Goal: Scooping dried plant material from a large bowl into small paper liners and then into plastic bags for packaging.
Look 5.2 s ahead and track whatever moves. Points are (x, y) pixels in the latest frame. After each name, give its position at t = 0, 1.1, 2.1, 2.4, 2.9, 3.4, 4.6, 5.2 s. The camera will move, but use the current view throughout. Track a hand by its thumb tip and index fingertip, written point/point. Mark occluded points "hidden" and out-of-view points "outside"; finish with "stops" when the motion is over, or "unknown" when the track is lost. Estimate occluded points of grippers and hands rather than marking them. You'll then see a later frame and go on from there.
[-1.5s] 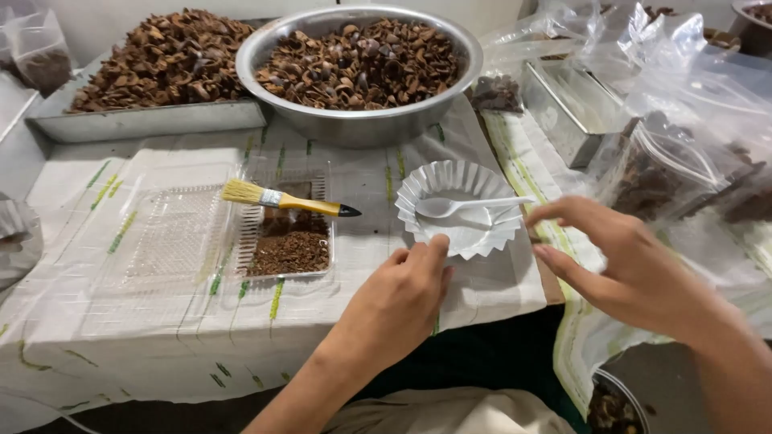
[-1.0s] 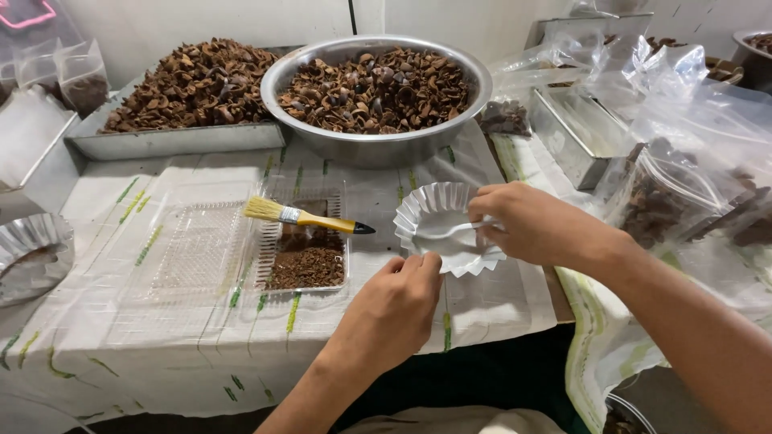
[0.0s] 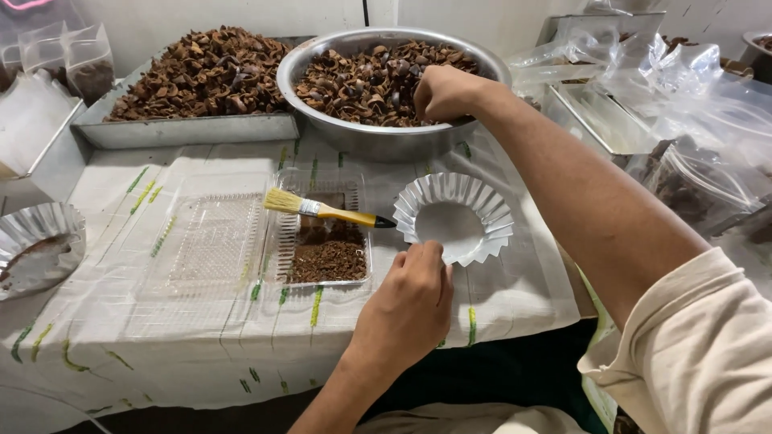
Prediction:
white plastic spoon: hidden (392, 107) (420, 93) (460, 166) (467, 104) (439, 119) (397, 109) (384, 93)
right hand: (433, 115)/(417, 126) (388, 113)/(376, 103) (432, 95)/(420, 90) (479, 165)/(469, 176) (489, 94)/(477, 109) (442, 109)/(433, 119) (397, 111)/(389, 118) (395, 97)/(387, 99)

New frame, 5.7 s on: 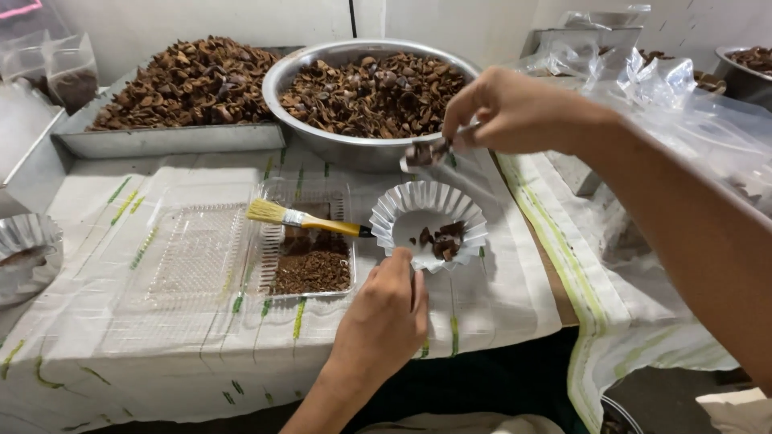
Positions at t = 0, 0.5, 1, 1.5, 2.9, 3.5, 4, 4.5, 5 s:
white plastic spoon: (442, 148) (443, 144) (448, 111) hidden (380, 104) (459, 160) (434, 103) hidden hidden
right hand: (462, 145)/(451, 155) (450, 149)/(462, 155) (458, 103)/(457, 102) (413, 129)/(396, 134) (405, 105)/(382, 98) (479, 146)/(450, 157) (457, 88)/(443, 99) (399, 110)/(369, 115) (396, 114)/(360, 109)

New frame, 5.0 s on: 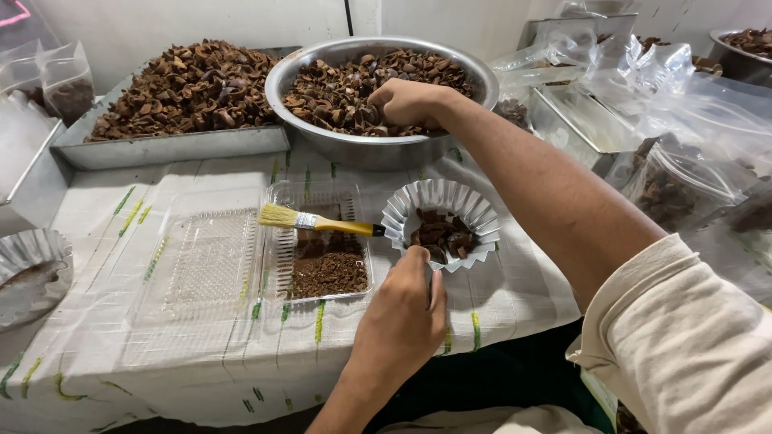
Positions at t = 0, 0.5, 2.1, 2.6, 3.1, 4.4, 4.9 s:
white plastic spoon: hidden hidden hidden (437, 64) (467, 81) hidden (409, 124)

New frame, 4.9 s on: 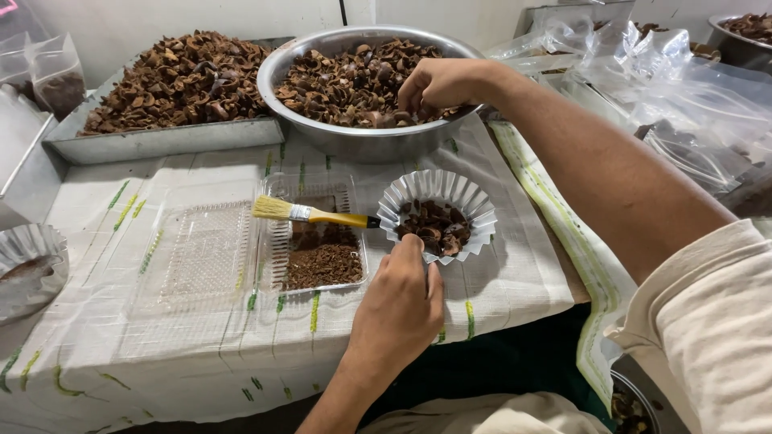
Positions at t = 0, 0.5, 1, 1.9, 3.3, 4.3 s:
white plastic spoon: (404, 117) (396, 106) (414, 80) (420, 119) (388, 93) (467, 89)
right hand: (439, 103)/(397, 116) (417, 102)/(385, 106) (457, 81)/(421, 78) (427, 113)/(416, 122) (422, 90)/(390, 86) (480, 76)/(471, 80)

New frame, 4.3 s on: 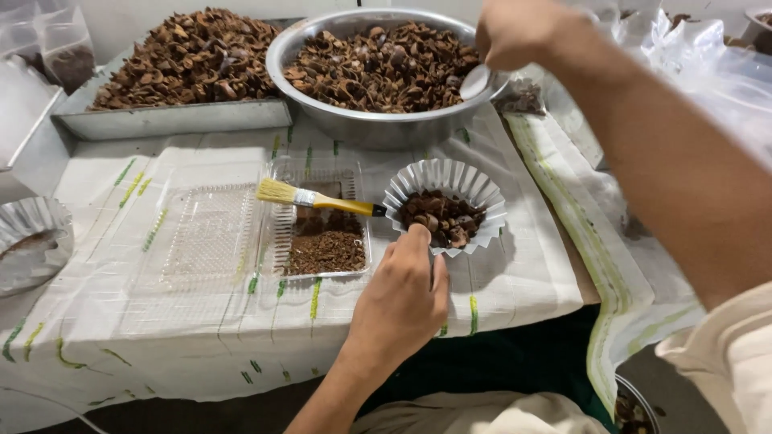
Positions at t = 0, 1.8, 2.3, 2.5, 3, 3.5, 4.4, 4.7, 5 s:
white plastic spoon: (480, 77) (399, 94) (461, 90) (469, 144) (461, 97) (442, 98) (410, 100) (406, 91) (422, 69)
right hand: (495, 64)/(485, 68) (427, 86)/(404, 87) (491, 82)/(458, 90) (491, 122)/(465, 135) (480, 80)/(464, 77) (440, 98)/(413, 116) (423, 99)/(390, 99) (420, 91)/(395, 87) (446, 72)/(417, 70)

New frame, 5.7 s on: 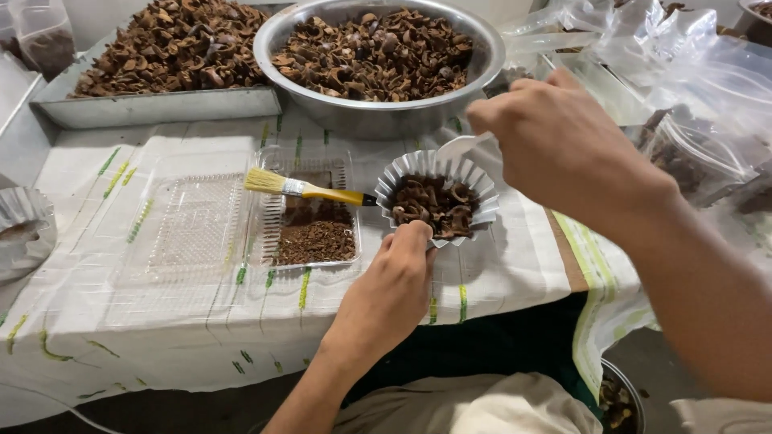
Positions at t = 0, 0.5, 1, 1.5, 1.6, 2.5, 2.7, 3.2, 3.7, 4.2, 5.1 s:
white plastic spoon: (470, 141) (478, 197) (550, 177) (561, 171) (561, 175) (626, 178) (653, 197) (593, 200) (529, 210) (506, 173) (504, 171)
fluted silver cup: (437, 198) (459, 193) (485, 194) stops
small clear plastic bag: hidden hidden hidden (584, 3) (595, 17) (547, 74) (523, 104) (466, 206) (454, 240) (401, 220) (408, 203)
left hand: (431, 256)/(430, 257) (447, 259)/(446, 261) (499, 88)/(512, 81) (589, 44)/(598, 43) (579, 48)/(597, 40) unknown
right hand: (492, 135)/(484, 160) (501, 222)/(485, 210) (558, 200)/(558, 186) (567, 205)/(564, 195) (563, 206)/(563, 193) (592, 204)/(602, 191) (616, 236)/(631, 140) (514, 270)/(531, 171) (487, 290)/(460, 198) (495, 202)/(501, 161) (507, 190)/(508, 165)

